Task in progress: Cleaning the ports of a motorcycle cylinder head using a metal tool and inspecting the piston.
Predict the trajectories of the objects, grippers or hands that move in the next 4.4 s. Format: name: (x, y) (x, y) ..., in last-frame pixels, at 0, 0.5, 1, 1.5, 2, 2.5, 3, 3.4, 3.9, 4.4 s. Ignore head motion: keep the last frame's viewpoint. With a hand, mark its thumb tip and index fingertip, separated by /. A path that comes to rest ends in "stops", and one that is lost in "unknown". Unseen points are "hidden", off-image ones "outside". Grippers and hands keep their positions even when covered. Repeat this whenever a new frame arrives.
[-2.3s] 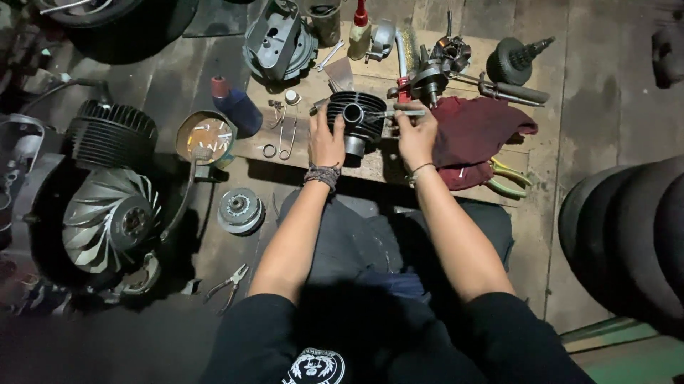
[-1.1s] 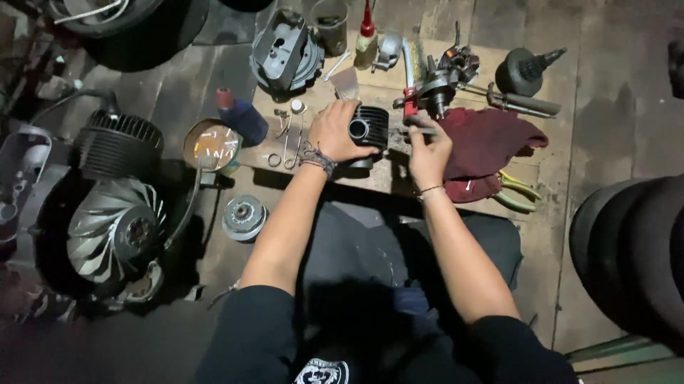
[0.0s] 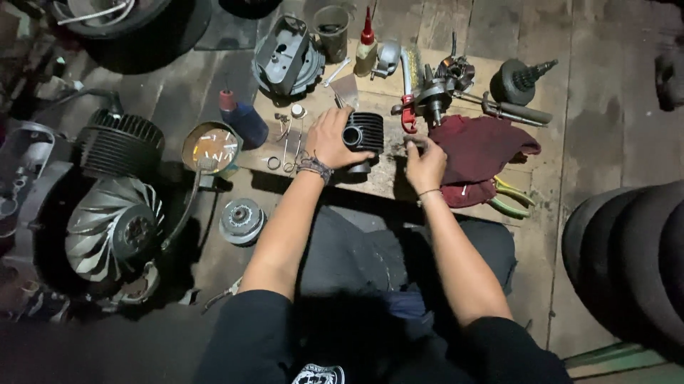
slim metal scraping tool: (411, 142) (414, 144) (401, 137) (397, 138) (395, 140) (405, 138) (411, 129) (408, 132) (400, 126) (400, 142)
right hand: (409, 146)/(410, 139) (413, 146)/(411, 140) (399, 138)/(400, 131) (395, 139)/(397, 132) (393, 138)/(395, 131) (404, 136)/(404, 132) (410, 132)/(411, 125) (408, 133)/(408, 128) (400, 128)/(398, 122) (397, 141)/(396, 135)

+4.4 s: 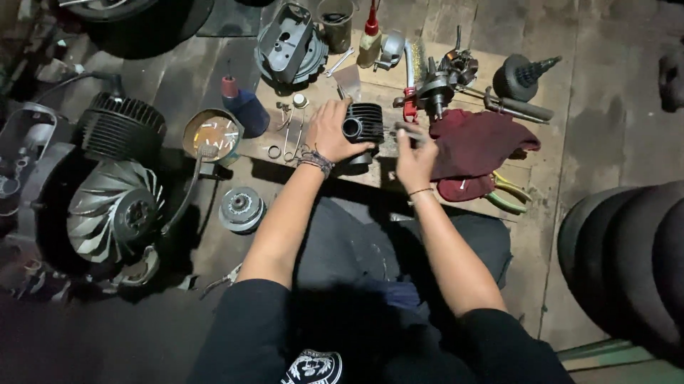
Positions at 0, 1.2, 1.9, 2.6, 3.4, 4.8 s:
slim metal scraping tool: (403, 133) (398, 130) (405, 120) (409, 118) (410, 122) (418, 132)
right hand: (400, 132)/(400, 125) (393, 129)/(395, 122) (403, 124)/(404, 120) (409, 119)/(410, 114) (413, 122)/(411, 118) (418, 132)/(420, 129)

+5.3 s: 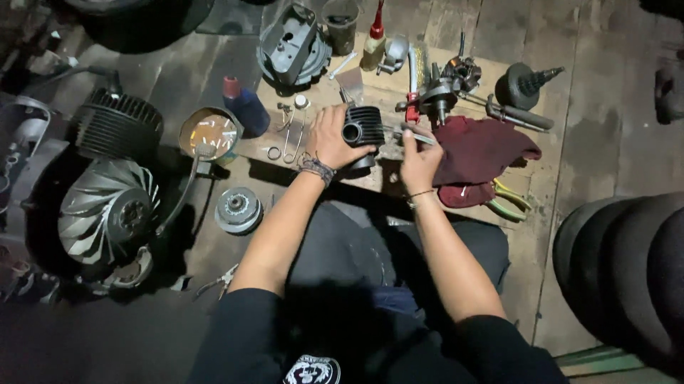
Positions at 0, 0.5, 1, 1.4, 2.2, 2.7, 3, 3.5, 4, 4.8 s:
slim metal scraping tool: (409, 133) (397, 136) (401, 136) (401, 133) (410, 120) (419, 112) (412, 132) (417, 140) (412, 139) (419, 135)
right hand: (406, 133)/(408, 128) (397, 130)/(397, 128) (403, 135)/(409, 132) (403, 134)/(407, 128) (410, 122)/(413, 119) (420, 113)/(419, 108) (413, 135)/(415, 133) (415, 141)/(418, 138) (405, 138)/(409, 134) (420, 135)/(420, 132)

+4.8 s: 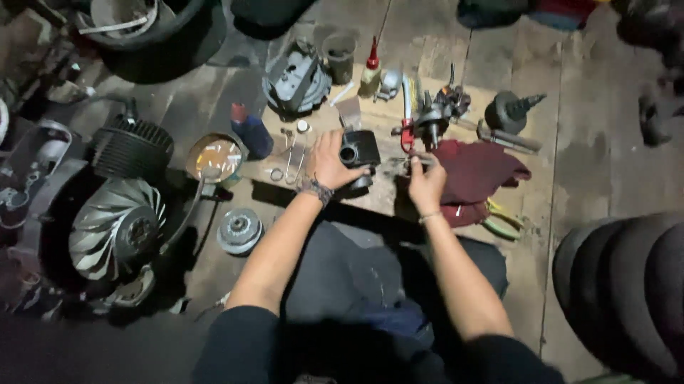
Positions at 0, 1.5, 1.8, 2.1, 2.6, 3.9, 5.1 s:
slim metal scraping tool: (414, 160) (386, 134) (384, 123) (400, 120) (373, 125) (396, 132) (382, 136)
right hand: (414, 160)/(414, 157) (382, 135)/(381, 130) (383, 125)/(383, 121) (400, 121)/(400, 117) (374, 121)/(372, 118) (399, 131)/(396, 127) (372, 136)/(376, 130)

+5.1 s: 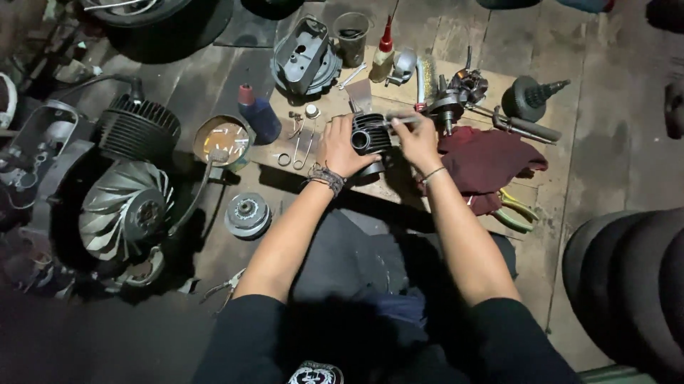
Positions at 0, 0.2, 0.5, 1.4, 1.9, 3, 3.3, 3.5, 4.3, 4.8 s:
slim metal scraping tool: (397, 122) (420, 128) (418, 139) (412, 143) (409, 138) (402, 112) (400, 117) (414, 105) (392, 109) (412, 121)
right hand: (386, 121)/(390, 116) (416, 131)/(416, 125) (420, 138)/(420, 133) (412, 141)/(409, 135) (405, 136)/(409, 132) (403, 111)/(401, 107) (398, 119)/(399, 113) (415, 105)/(413, 100) (388, 107)/(387, 102) (414, 121)/(418, 117)

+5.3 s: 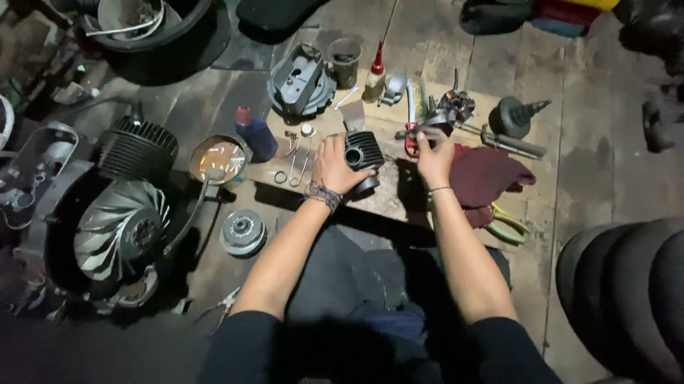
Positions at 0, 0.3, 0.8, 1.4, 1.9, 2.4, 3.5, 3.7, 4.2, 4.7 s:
slim metal scraping tool: (419, 137) (413, 148) (399, 123) (399, 128) (386, 118) (400, 130) (393, 137) (393, 140) (410, 134) (404, 151)
right hand: (416, 137)/(417, 132) (412, 148)/(411, 143) (396, 124)/(395, 119) (400, 130)/(398, 126) (387, 118)/(383, 113) (399, 130)/(404, 130) (391, 130)/(390, 127) (392, 141)/(393, 136) (411, 133)/(410, 130) (398, 152)/(396, 146)

